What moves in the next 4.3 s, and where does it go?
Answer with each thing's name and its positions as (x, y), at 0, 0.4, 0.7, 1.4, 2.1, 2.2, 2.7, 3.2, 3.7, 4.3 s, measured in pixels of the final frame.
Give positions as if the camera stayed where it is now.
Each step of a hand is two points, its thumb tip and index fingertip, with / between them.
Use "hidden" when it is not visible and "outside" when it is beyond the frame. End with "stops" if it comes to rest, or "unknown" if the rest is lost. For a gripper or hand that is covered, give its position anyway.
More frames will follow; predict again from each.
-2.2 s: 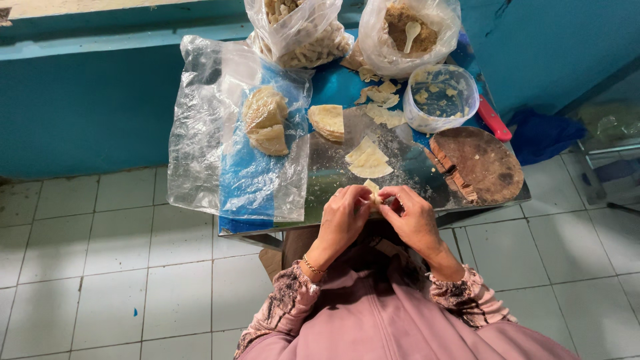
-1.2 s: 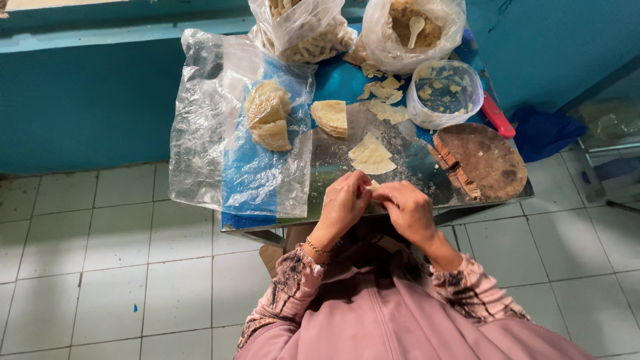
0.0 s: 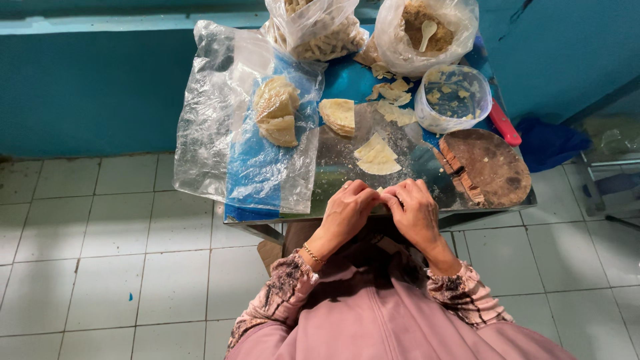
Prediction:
white plastic spoon: (427, 33) (427, 33) (427, 33) (427, 33) (427, 33) (427, 33) (436, 38) (444, 42) (399, 151) (402, 160)
left hand: (377, 201)/(375, 199) (378, 191)/(377, 189) (378, 197)/(379, 190) (372, 183)/(368, 183) (374, 191)/(370, 180) (373, 190)/(369, 180) (372, 191)/(368, 183) (370, 185)/(366, 177) (369, 172)/(371, 161) (370, 175)/(375, 164)
right hand: (384, 196)/(387, 194) (388, 195)/(389, 190) (386, 201)/(388, 191) (387, 59)/(388, 59) (453, 39)/(464, 39) (443, 48)/(462, 57) (447, 41)/(444, 39) (466, 51)/(462, 54) (420, 145)/(419, 143) (415, 157)/(417, 155)

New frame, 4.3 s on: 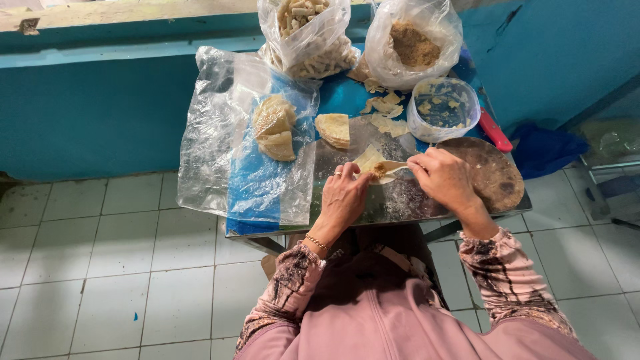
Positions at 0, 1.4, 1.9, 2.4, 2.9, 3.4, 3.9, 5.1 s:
white plastic spoon: (393, 166) (410, 44) stops
thin pastry wrapper: (377, 171) (377, 171) (375, 170) (374, 167) (371, 166) (372, 167) (375, 197) (370, 194)
left hand: (367, 183)/(371, 173) (362, 177)/(355, 174) (364, 178)/(362, 170) (367, 182)/(370, 176) (366, 168)/(365, 164) (366, 167)/(367, 166) (369, 200)/(367, 201) (371, 194)/(371, 191)
right hand: (409, 164)/(411, 162) (391, 174)/(397, 170) (391, 181)/(398, 174) (384, 176)/(384, 168) (377, 170)/(377, 165) (377, 174)/(377, 166) (380, 200)/(382, 198) (381, 200)/(382, 195)

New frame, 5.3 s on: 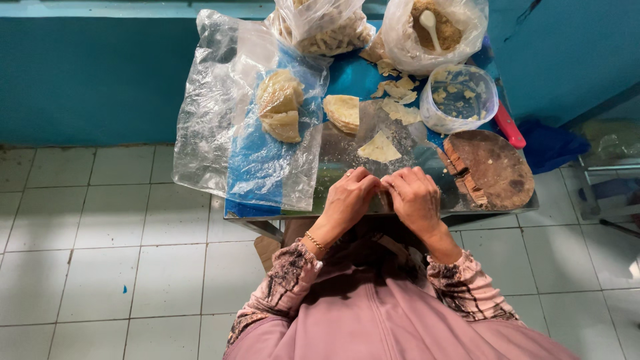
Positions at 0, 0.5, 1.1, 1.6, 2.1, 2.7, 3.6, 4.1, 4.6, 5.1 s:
thin pastry wrapper: (379, 148) (379, 148) (379, 148) (379, 148) (385, 143) (384, 175) stops
left hand: (378, 187)/(376, 186) (380, 182)/(379, 179) (381, 181)/(378, 182) (363, 165)/(364, 157) (373, 132)/(371, 129) (365, 173)/(362, 172) (365, 174)/(363, 172) (367, 174)/(365, 173) (368, 183)/(366, 181) (370, 188)/(368, 186)
right hand: (386, 184)/(386, 180) (389, 186)/(390, 173) outside (399, 156)/(407, 155) (386, 134)/(390, 130) (466, 101)/(449, 91) (400, 168)/(379, 158) (400, 181)/(383, 167) (455, 35)/(456, 29) (443, 35)/(448, 26)

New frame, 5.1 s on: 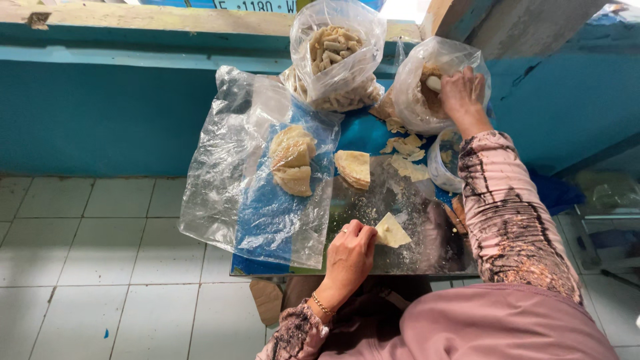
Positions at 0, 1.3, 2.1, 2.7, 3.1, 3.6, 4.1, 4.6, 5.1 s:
white plastic spoon: (435, 85) (396, 219) (426, 138) (443, 93) (410, 193) (402, 216) (451, 81) (428, 97) (428, 97)
left hand: (374, 238)/(372, 236) (371, 233)/(374, 217) (378, 230)/(384, 219) (371, 236)/(374, 227) (368, 227)/(373, 216) (372, 229)/(378, 219) (365, 241)/(376, 221) (361, 232)/(358, 225) (375, 229)/(370, 221)
right hand: (441, 91)/(446, 82) (407, 215)/(403, 206) (452, 151)/(452, 157) (456, 86)/(454, 85) (423, 183)/(419, 180) (415, 206)/(413, 200) (465, 85)/(461, 76) (402, 226)/(408, 222) (390, 230)/(393, 222)

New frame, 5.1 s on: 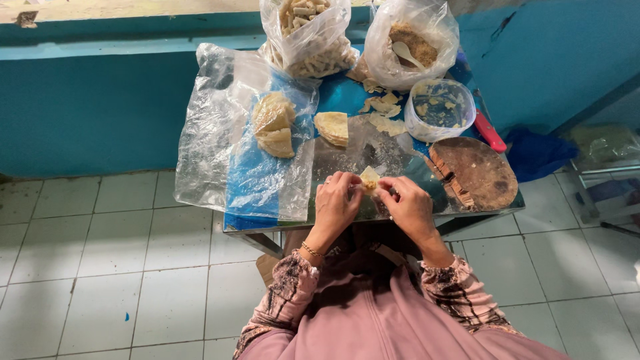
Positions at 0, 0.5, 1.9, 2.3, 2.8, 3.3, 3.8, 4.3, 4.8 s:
thin pastry wrapper: (370, 180) (369, 179) (368, 174) (373, 174) (374, 170) (372, 164) (354, 103) hidden hidden
left hand: (363, 190)/(358, 183) (361, 194)/(364, 191) (365, 173)/(365, 173) (371, 174)/(367, 172) (373, 171)/(372, 169) (372, 170)/(370, 164) (355, 161)/(354, 163) (360, 181)/(357, 182) (346, 151)/(346, 134)
right hand: (378, 190)/(381, 182) (374, 199)/(372, 186) (375, 181)/(376, 176) (377, 174)/(378, 167) (379, 171)/(379, 164) (379, 173)/(377, 160) (365, 103)/(364, 99) (333, 84)/(337, 81) (340, 109)/(341, 107)

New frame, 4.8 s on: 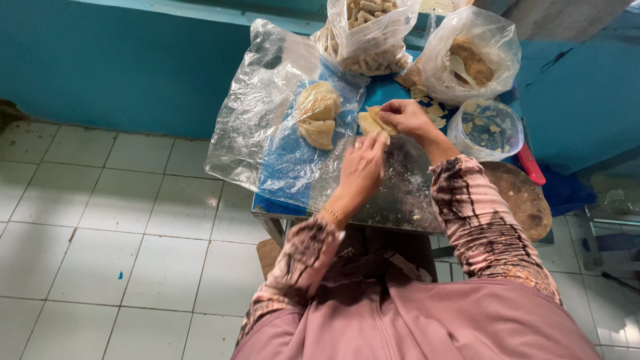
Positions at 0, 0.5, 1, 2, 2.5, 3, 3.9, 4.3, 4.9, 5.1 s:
small bunch of pastry wrappers: (381, 119) (393, 139) (393, 176) (385, 193) (370, 178) (384, 185) (391, 207) (384, 192) (392, 170) (392, 161)
thin pastry wrapper: hidden hidden hidden (399, 180) (405, 158) (411, 158) stops
torn pastry wrapper piece: hidden hidden hidden hidden hidden hidden hidden (373, 220) (420, 192) (437, 172)
left hand: (379, 156)/(383, 140) (389, 141)/(398, 141) (389, 174)/(392, 172) (384, 186)/(383, 185) (365, 176)/(368, 175) (378, 186)/(381, 192) (392, 205)/(399, 194) (385, 182)/(389, 171) (391, 163)/(392, 152) (390, 157)/(388, 148)
right hand: (378, 113)/(377, 111) (400, 149)/(403, 144) (406, 180)/(404, 169) (405, 178)/(403, 173) (413, 172)/(406, 166) (400, 193)/(400, 186) (412, 225)/(407, 208) (390, 211)/(391, 197) (430, 184)/(434, 179) (445, 171)/(450, 168)

